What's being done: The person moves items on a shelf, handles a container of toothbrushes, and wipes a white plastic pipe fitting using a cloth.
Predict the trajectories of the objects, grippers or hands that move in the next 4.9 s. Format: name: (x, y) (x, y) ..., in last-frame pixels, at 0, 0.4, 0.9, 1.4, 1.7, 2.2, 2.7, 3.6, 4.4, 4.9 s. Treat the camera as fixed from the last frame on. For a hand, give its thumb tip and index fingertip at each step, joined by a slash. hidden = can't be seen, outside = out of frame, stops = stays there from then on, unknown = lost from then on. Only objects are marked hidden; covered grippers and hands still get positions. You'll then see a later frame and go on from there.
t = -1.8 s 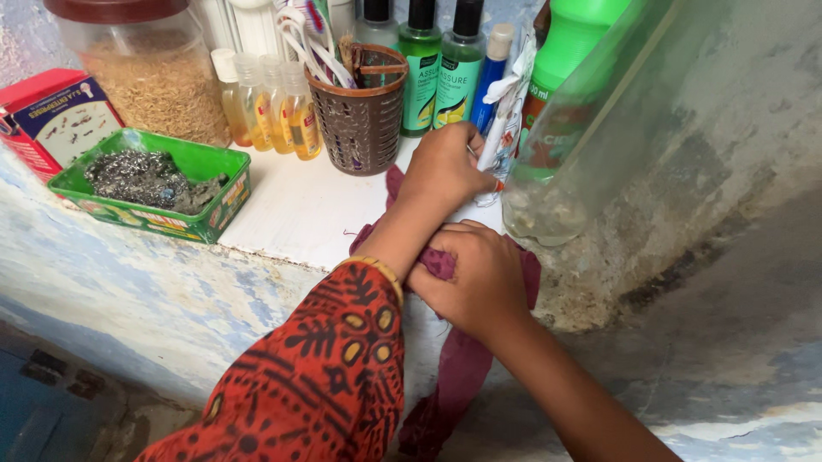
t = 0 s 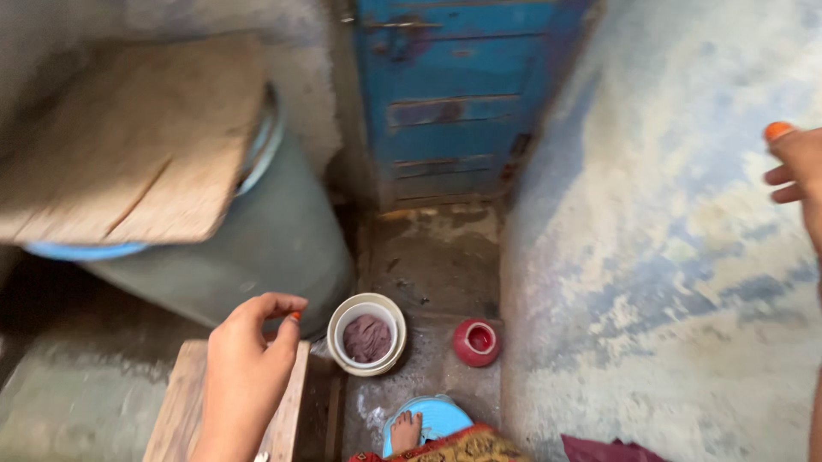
white plastic pipe valve fitting: hidden outside outside (181, 437) (169, 455) outside outside (305, 107) (639, 204) (713, 254)
left hand: (285, 322)/(291, 303) (105, 401)/(113, 377) outside (230, 461)/outside (224, 458)/outside outside (60, 434)/(83, 396) (219, 206)/(146, 118) (541, 168)/(548, 169) (698, 251)/(673, 301)

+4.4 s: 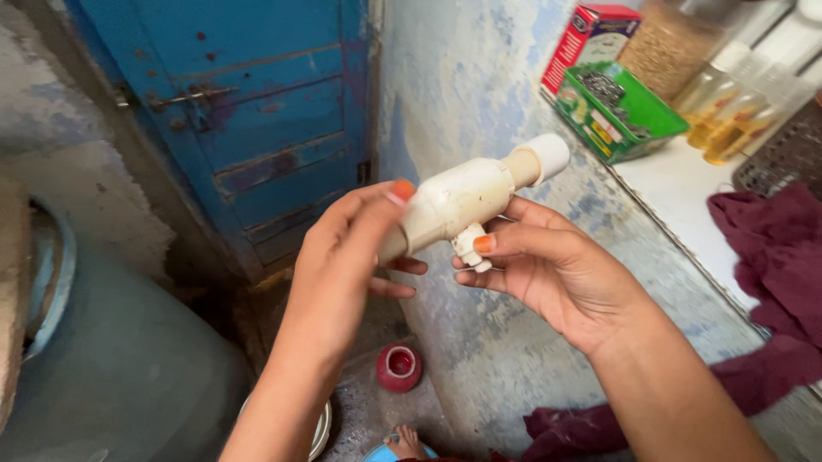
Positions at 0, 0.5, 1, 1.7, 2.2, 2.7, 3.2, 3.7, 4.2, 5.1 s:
white plastic pipe valve fitting: (465, 200) (516, 215) (534, 185) (528, 165) (457, 122) (468, 139) (464, 161) (467, 138) (477, 156) (431, 152)
maroon cloth: (777, 276) (777, 276) (807, 312) (666, 276) (599, 221) (643, 238) (629, 246) (660, 242) (630, 261) (605, 264)
left hand: (394, 203)/(399, 194) (508, 217)/(513, 250) (482, 155)/(533, 209) (504, 155)/(500, 183) (439, 129)/(384, 139) (415, 150)/(471, 172) (414, 174)/(442, 180) (422, 154)/(406, 143) (429, 161)/(402, 154) (380, 178)/(436, 180)
right hand: (490, 236)/(462, 204) (586, 224)/(559, 197) (713, 236)/(771, 216) (576, 184)/(574, 153) (549, 236)/(515, 207) (573, 160)/(552, 129) (607, 188)/(578, 184) (577, 179)/(565, 162) (578, 176)/(539, 174) (523, 197)/(506, 185)

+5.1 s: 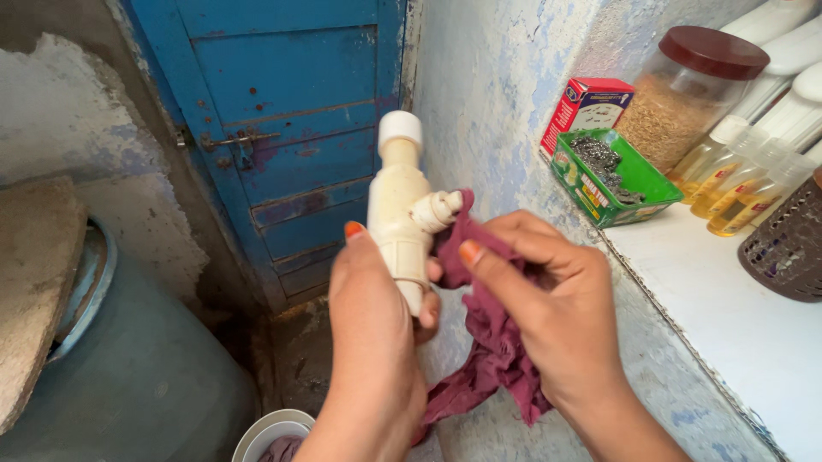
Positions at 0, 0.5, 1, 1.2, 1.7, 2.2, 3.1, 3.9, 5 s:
white plastic pipe valve fitting: (401, 209) (415, 179) (392, 178) (382, 158) (449, 215) (444, 210) (441, 215) (383, 206) (457, 232)
maroon cloth: (495, 321) (500, 349) (477, 305) (466, 355) (506, 288) (498, 303) (500, 317) (492, 327) (490, 361)
left hand: (355, 228)/(408, 233) (392, 208)/(330, 179) (356, 200)/(324, 198) (332, 184)/(311, 177) (466, 226)/(389, 210) (414, 216)/(454, 256) (437, 238)/(374, 198) (409, 238)/(301, 162) (406, 236)/(391, 226)
right hand: (475, 255)/(461, 243) (464, 239)/(464, 206) (438, 260)/(437, 237) (445, 274)/(434, 251) (476, 186)/(472, 173) (504, 205)/(493, 200) (494, 202)/(470, 198) (485, 244)/(449, 212) (504, 212)/(451, 251)

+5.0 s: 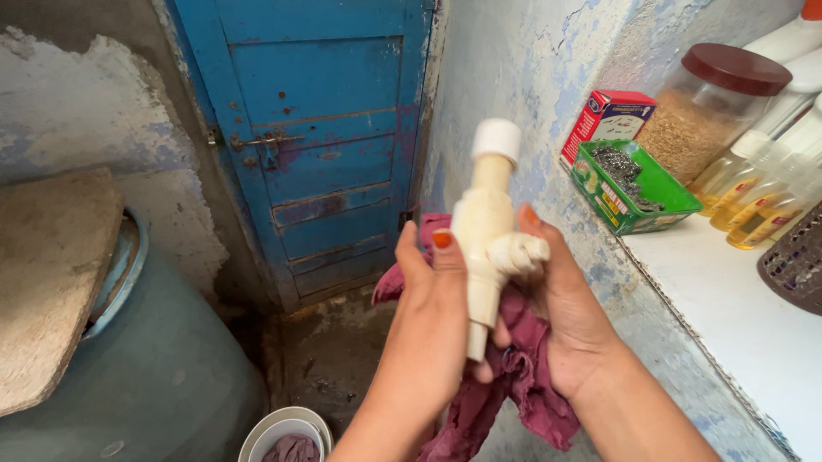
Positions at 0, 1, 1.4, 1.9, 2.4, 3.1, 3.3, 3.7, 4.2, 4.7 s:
white plastic pipe valve fitting: (487, 234) (473, 341) (484, 329) (478, 299) (469, 293) (489, 259) (484, 277) (458, 312) (448, 273) (488, 259)
maroon cloth: (514, 359) (449, 385) (461, 393) (468, 399) (458, 405) (520, 371) (522, 375) (543, 383) (484, 277) (537, 320)
left hand: (440, 233)/(421, 225) (530, 160)/(494, 159) (473, 134)/(471, 140) (440, 100)/(448, 95) (471, 101)/(453, 108) (429, 167)/(433, 177) (447, 262)/(410, 249) (405, 360)/(376, 344) (442, 302)/(412, 295) (474, 324)/(430, 305)
right hand: (535, 216)/(480, 252) (446, 342)/(449, 341) (483, 291)/(462, 293) (493, 355)/(463, 323) (452, 359)/(446, 317) (535, 257)/(495, 267) (517, 264)/(480, 277) (508, 276)/(496, 283) (465, 257)/(462, 240) (544, 231)/(549, 223)

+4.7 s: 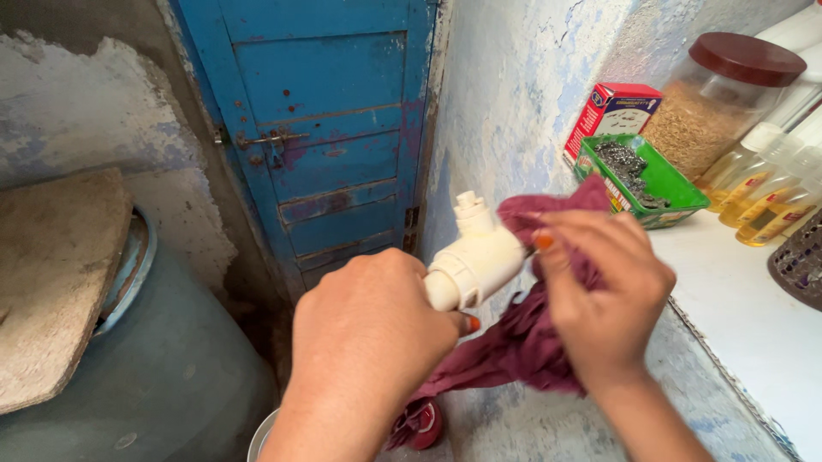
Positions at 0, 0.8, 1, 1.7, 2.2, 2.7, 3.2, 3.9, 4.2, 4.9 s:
white plastic pipe valve fitting: (483, 259) (490, 251) (464, 247) (484, 258) (486, 241) (483, 253) (428, 239) (482, 217) (464, 237) (448, 236)
maroon cloth: (533, 321) (531, 298) (493, 336) (516, 308) (510, 329) (538, 325) (476, 325) (514, 320) (503, 319) (491, 326)
left hand: (469, 325)/(425, 306) (481, 320)/(439, 311) (483, 298)/(451, 306) (485, 302)/(468, 299) (454, 290)/(437, 283) (428, 296)/(421, 287) (416, 292)/(390, 291) (486, 299)/(457, 314) (485, 302)/(457, 317) (450, 296)/(413, 291)
right hand: (539, 230)/(544, 222) (531, 211)/(533, 185) (484, 244)/(480, 218) (505, 243)/(505, 229) (531, 200)/(531, 195) (547, 184)/(522, 195) (468, 253)/(468, 230) (531, 190)/(526, 157) (512, 205)/(500, 179) (487, 211)/(485, 194)

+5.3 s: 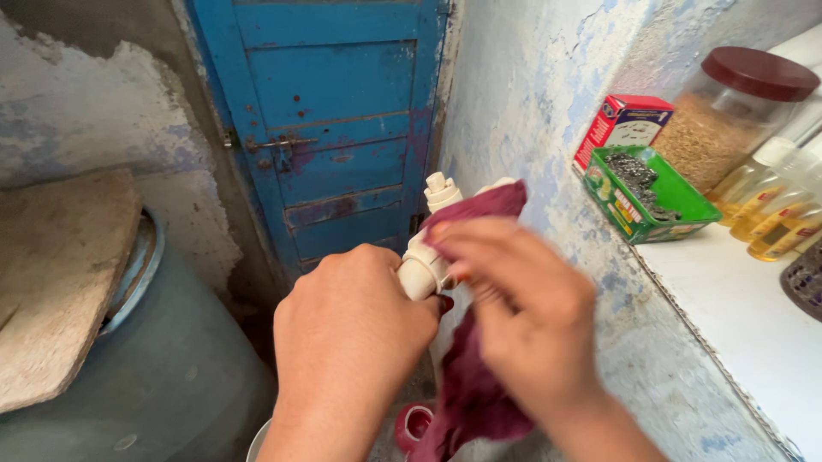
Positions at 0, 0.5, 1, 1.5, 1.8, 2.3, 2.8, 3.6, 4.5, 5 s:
white plastic pipe valve fitting: (432, 250) (456, 251) (461, 200) (476, 227) (510, 248) (463, 256) (435, 255) (414, 248) (419, 275) (453, 315)
maroon cloth: (473, 346) (477, 351) (518, 300) (535, 292) (561, 277) (518, 308) (511, 339) (492, 325) (481, 372) (515, 369)
left hand: (434, 300)/(402, 294) (463, 302)/(432, 305) (495, 263)/(467, 294) (490, 304)/(479, 316) (507, 336)/(508, 330) (420, 307)/(409, 289) (360, 286)/(344, 276) (354, 289)/(336, 288) (342, 309)/(334, 296) (437, 389)/(421, 366)
right hand: (471, 252)/(453, 230) (471, 251)/(472, 222) (581, 202)/(544, 194) (612, 189)/(579, 187) (656, 144)/(619, 112) (568, 229)/(565, 189) (550, 246)/(531, 221) (511, 250)/(505, 199) (497, 218)/(479, 247) (518, 213)/(507, 252)

